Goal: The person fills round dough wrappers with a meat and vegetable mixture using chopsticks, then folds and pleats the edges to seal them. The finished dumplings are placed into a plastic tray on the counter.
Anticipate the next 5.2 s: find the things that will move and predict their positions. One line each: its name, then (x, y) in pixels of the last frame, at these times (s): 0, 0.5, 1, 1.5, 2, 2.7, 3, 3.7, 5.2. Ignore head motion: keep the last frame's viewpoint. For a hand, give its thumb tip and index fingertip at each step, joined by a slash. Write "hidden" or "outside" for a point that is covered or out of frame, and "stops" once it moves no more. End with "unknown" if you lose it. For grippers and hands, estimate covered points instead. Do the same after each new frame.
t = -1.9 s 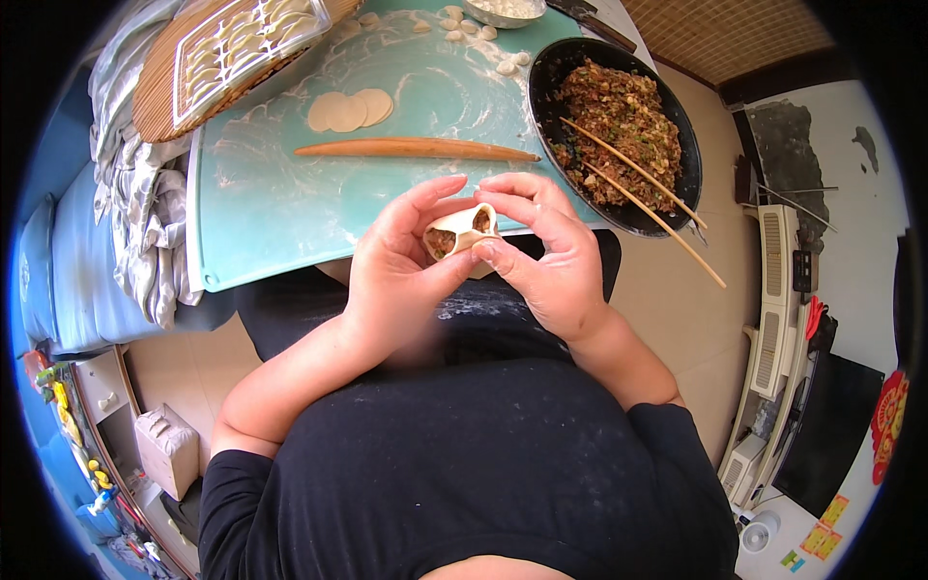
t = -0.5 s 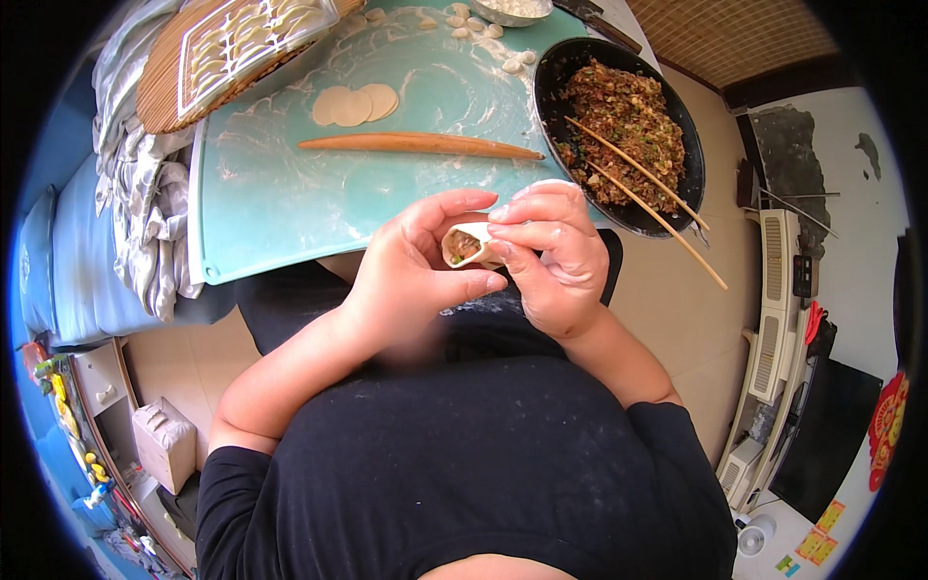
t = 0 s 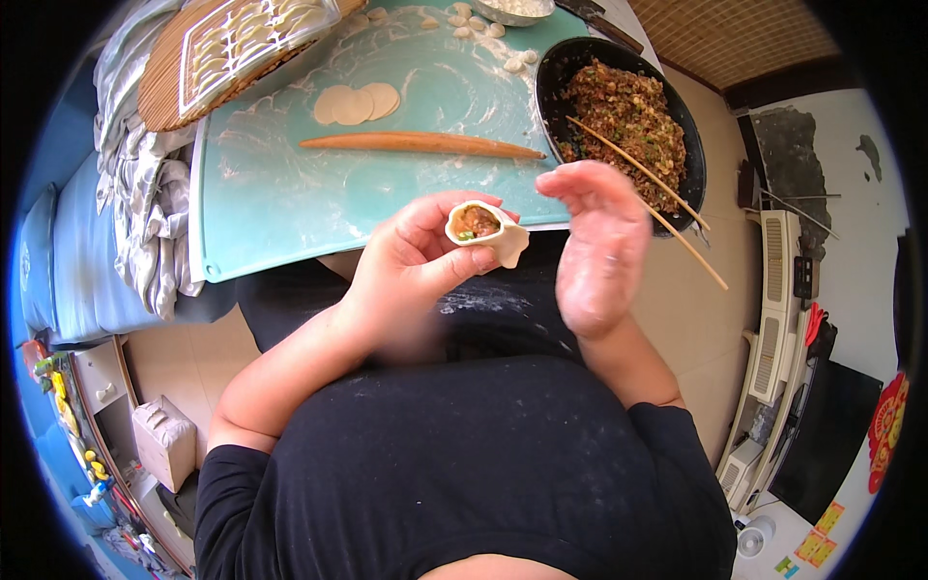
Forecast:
dumpling: (486, 232) (500, 259) (491, 272) (482, 261) (487, 243) (481, 246) (475, 249) (483, 247) (478, 253)
left hand: (490, 251)/(497, 199) (505, 288)/(518, 238) (504, 289)/(512, 243) (501, 282)/(506, 239) (498, 262)/(499, 222) (498, 271)/(490, 196) (495, 272)/(492, 197) (491, 268)/(496, 226) (493, 273)/(494, 251)
right hand: (607, 242)/(572, 171) (591, 399)/(548, 304) (515, 401)/(473, 330) (526, 396)/(529, 332) (628, 135)/(637, 107) (504, 264)/(501, 225) (501, 260)/(501, 235) (502, 257)/(494, 223) (490, 249)/(479, 233)

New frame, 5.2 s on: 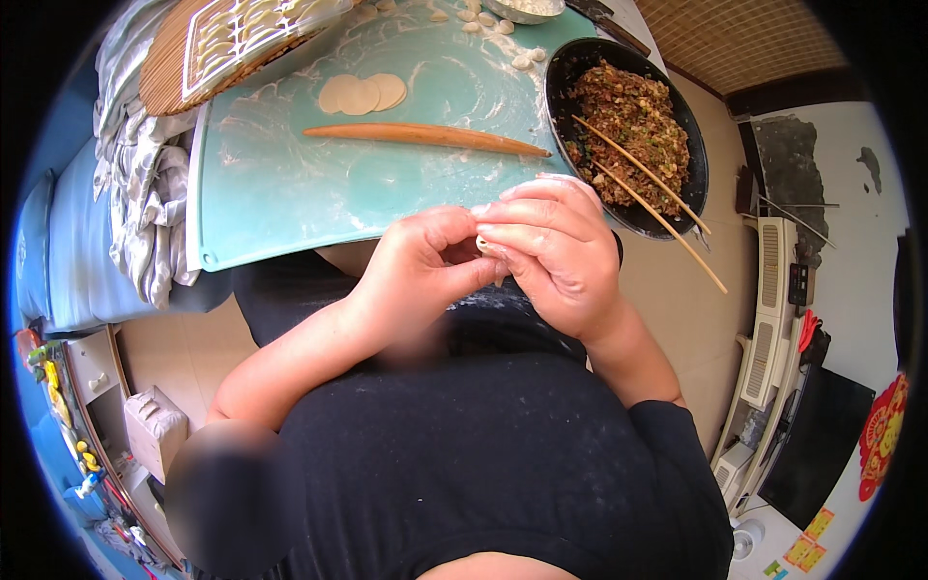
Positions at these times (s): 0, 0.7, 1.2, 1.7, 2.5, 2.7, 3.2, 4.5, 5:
dumpling: (487, 248) (505, 263) (490, 259) (481, 237) (474, 226) (467, 226) (463, 208) (220, 10) (220, 10)
left hand: (501, 268)/(502, 246) (505, 266)/(519, 255) (488, 253)/(500, 250) (474, 227)/(491, 213) (472, 239)/(477, 203) (471, 239)/(470, 198) (476, 233)/(478, 185) (221, 5)/outside (365, 88)/(365, 81)
right hand: (500, 245)/(491, 227) (514, 223)/(520, 219) (502, 228)/(526, 237) (507, 225)/(515, 236) (504, 225)/(516, 243) (494, 223)/(511, 238) (497, 229)/(519, 241) (540, 198)/(539, 221) (585, 219)/(588, 220)

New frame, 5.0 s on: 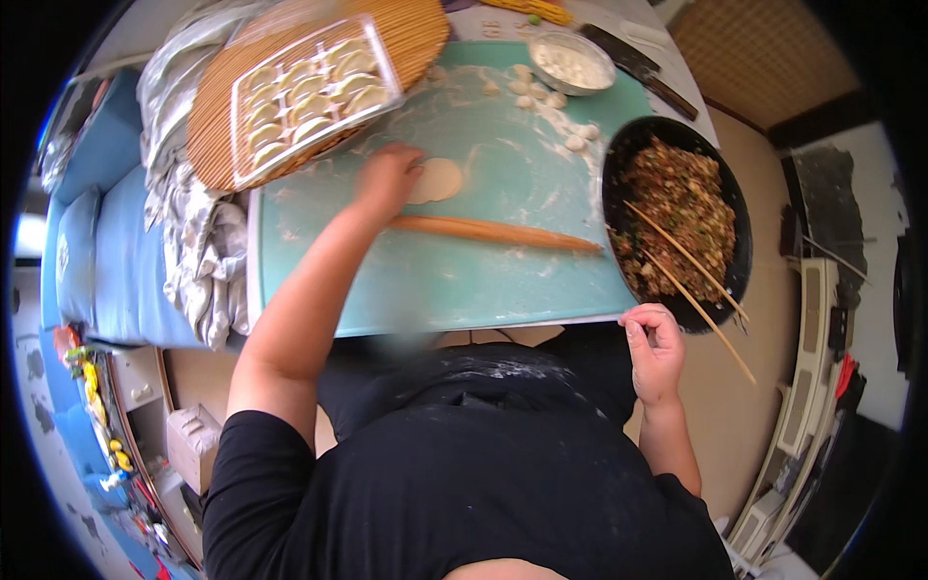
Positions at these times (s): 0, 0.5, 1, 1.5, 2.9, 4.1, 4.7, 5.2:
round dough wrapper for a dumpling: (422, 180) (408, 180) (408, 193) (441, 253) (504, 290) (533, 288) (582, 266) (592, 262)
pair of wooden chopsticks: (693, 286) (693, 286) (688, 275) (702, 257) (727, 269) (704, 240) (729, 263) (703, 335)
left hand: (418, 168)/(417, 159) (403, 172)/(398, 161) (385, 188)/(400, 177) (412, 251)/(439, 235) (497, 273)/(515, 267) (528, 271)/(544, 268) (575, 238)/(601, 248) (566, 228)/(605, 240)
right hand: (629, 321)/(632, 322) (726, 350)/(713, 356) (741, 309)/(732, 312) (756, 281)/(751, 288) (723, 251)/(709, 250) (728, 226)/(707, 231) (756, 263)/(741, 265) (732, 334)/(707, 325)

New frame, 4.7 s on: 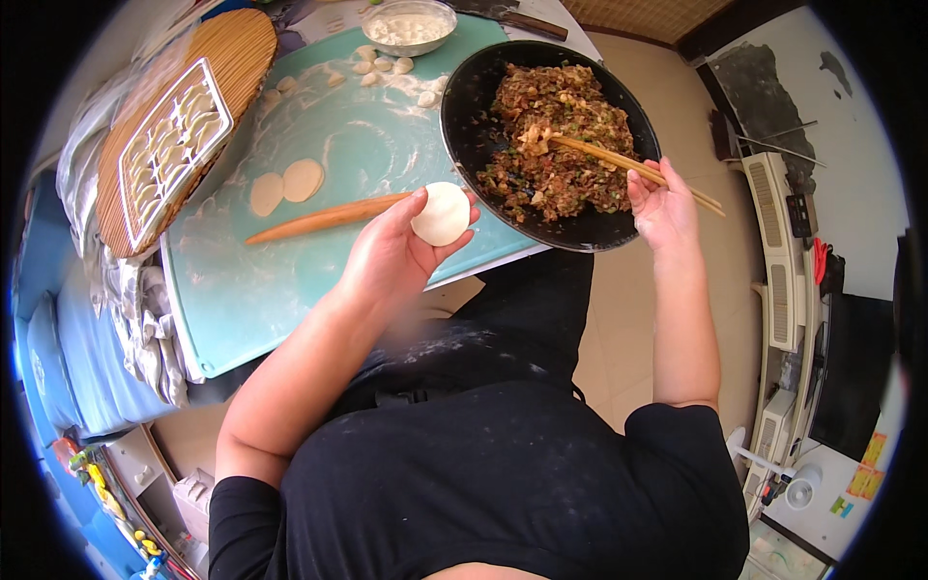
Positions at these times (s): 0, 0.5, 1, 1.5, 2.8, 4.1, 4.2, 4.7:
round dough wrapper for a dumpling: (439, 213) (448, 205) (426, 224) (440, 245) (412, 239) (401, 248) (401, 245) (389, 239)
pair of wooden chopsticks: (635, 168) (600, 245) (622, 236) (598, 227) (574, 311) (577, 247) (574, 278) (527, 347)
left hand: (419, 187)/(459, 189) (407, 180)/(458, 179) (406, 209)/(439, 198) (383, 210)/(459, 207) (354, 211)/(433, 201) (346, 225)/(414, 209) (346, 224)/(414, 206) (334, 221)/(399, 200)
right hand: (666, 158)/(648, 165) (631, 231)/(598, 231) (698, 238)/(653, 227) (687, 212)/(650, 210) (650, 369)/(609, 323) (660, 258)/(616, 246) (638, 312)/(603, 275) (553, 405)/(547, 347)

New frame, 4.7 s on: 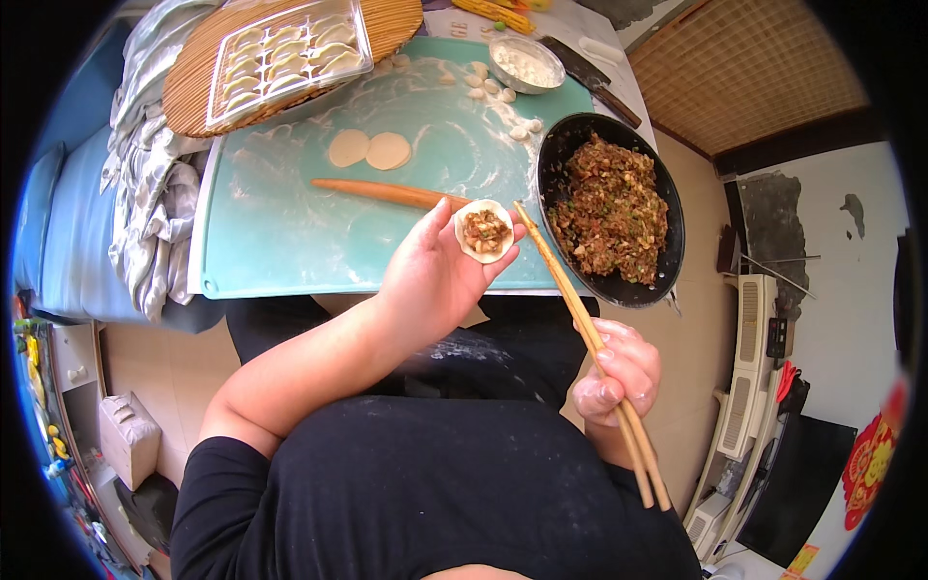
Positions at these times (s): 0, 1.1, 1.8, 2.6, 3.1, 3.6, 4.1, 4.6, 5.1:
round dough wrapper for a dumpling: (484, 231) (482, 238) (485, 253) (485, 268) (498, 282) (496, 285) (496, 302) stops
pair of wooden chopsticks: (594, 345) (615, 276) (622, 279) (647, 298) stops
left hand: (444, 195)/(504, 204) (443, 199)/(503, 208) (453, 206)/(510, 228) (472, 238)/(499, 252) (491, 248)/(522, 265) (500, 275)/(519, 266) (512, 331)/(523, 279) (510, 333)/(529, 268) (494, 330)/(509, 271)
right hand: (607, 393)/(606, 351) (681, 285)/(646, 275) (687, 277)/(660, 274) (654, 290)/(639, 317) (513, 328)/(514, 320) (504, 311)/(506, 307) (517, 309)/(530, 301) (519, 318)/(531, 301) (523, 317)/(526, 301)

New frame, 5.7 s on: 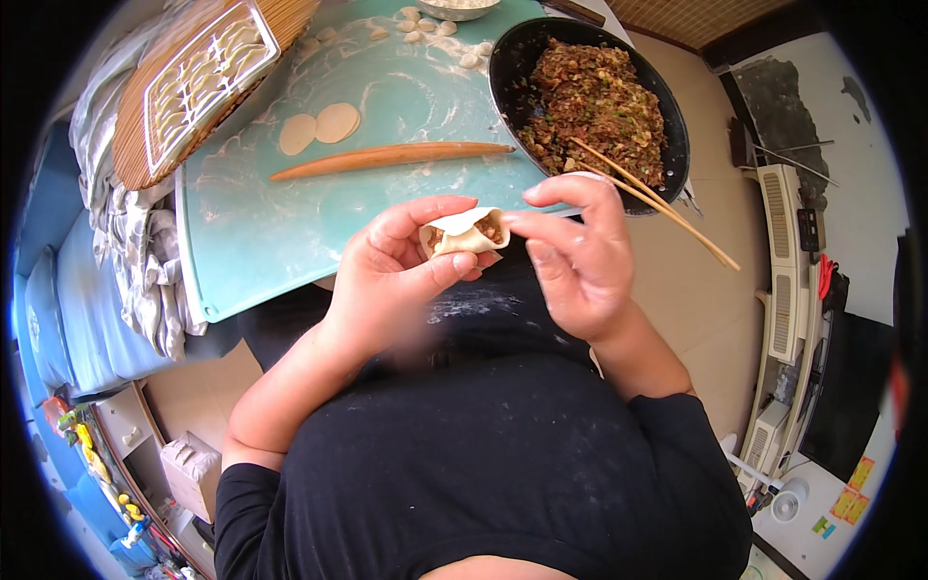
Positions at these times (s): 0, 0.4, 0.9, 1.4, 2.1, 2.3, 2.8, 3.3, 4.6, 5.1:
round dough wrapper for a dumpling: (465, 233) (462, 231) (453, 230) (456, 235) (452, 238) (451, 236) (453, 244) (456, 243) (461, 257) (466, 275)
left hand: (469, 259)/(468, 201) (468, 259)/(464, 195) (464, 259)/(458, 200) (462, 258)/(461, 202) (468, 258)/(461, 205) (465, 256)/(460, 204) (474, 261)/(468, 210) (477, 264)/(471, 215) (477, 289)/(477, 225) (484, 305)/(490, 248)
right hand: (522, 236)/(517, 218) (495, 255)/(515, 236) (508, 242)/(515, 226) (499, 235)/(498, 215) (490, 237)/(495, 227) (490, 238)/(501, 203) (481, 247)/(469, 211) (494, 225)/(482, 202) (581, 382)/(579, 337) (507, 414)/(552, 349)

